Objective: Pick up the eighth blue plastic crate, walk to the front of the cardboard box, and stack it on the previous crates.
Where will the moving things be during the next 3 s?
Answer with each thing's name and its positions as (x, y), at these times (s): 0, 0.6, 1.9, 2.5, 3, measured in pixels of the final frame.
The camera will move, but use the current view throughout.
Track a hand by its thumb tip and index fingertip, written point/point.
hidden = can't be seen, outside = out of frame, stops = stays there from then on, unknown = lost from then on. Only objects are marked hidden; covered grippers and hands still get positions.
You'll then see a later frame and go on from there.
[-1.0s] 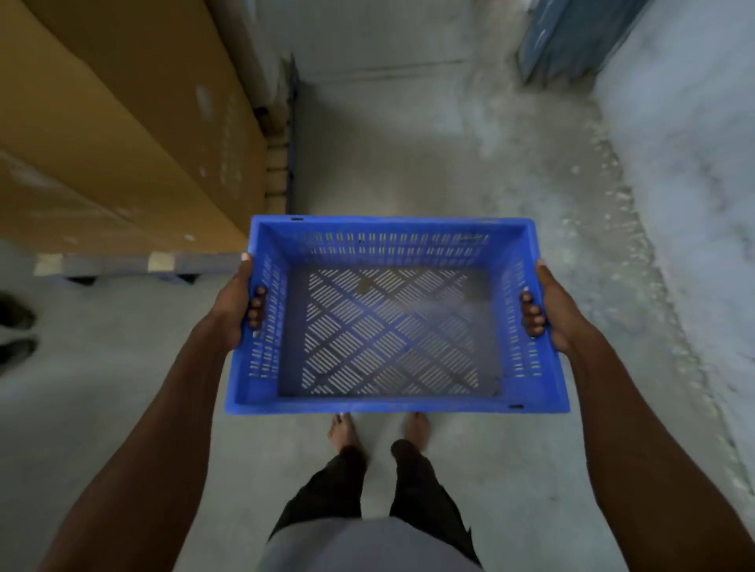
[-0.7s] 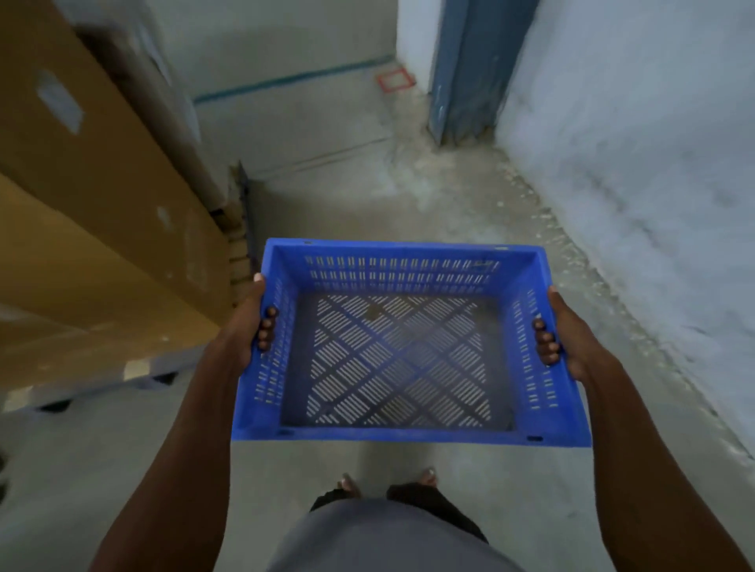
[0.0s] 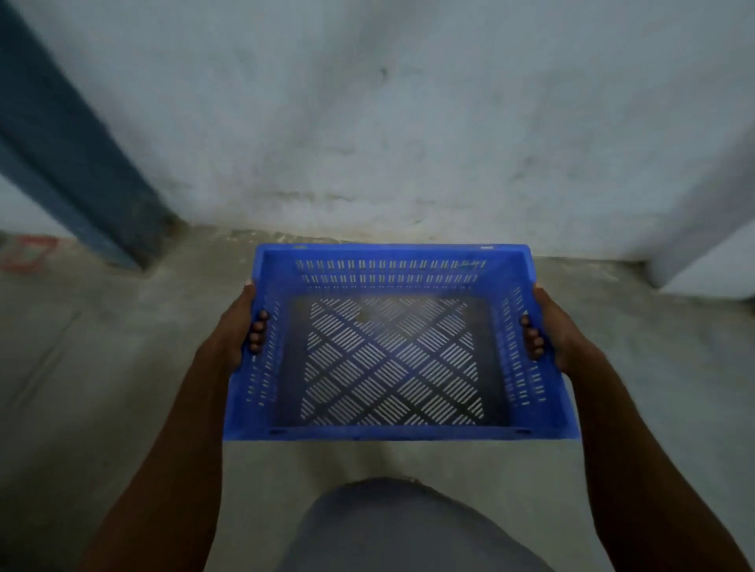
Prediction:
blue plastic crate: (398, 343) (649, 470) outside hidden hidden
left hand: (255, 277)/(261, 320) (581, 281)/(549, 316) outside unknown
right hand: (534, 283)/(529, 324) outside unknown

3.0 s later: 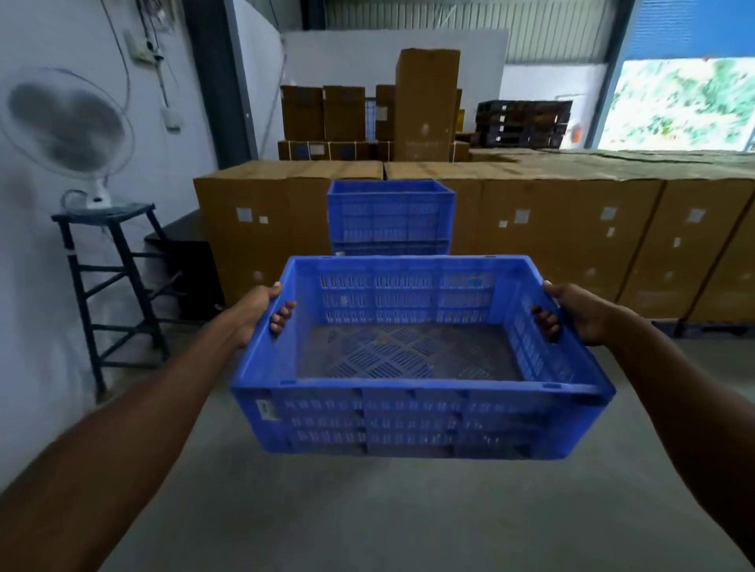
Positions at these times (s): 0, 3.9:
blue plastic crate: (416, 354) (391, 177)
left hand: (280, 285)/(292, 308) (328, 139)/(321, 151)
right hand: (541, 285)/(536, 311) (449, 141)/(448, 148)

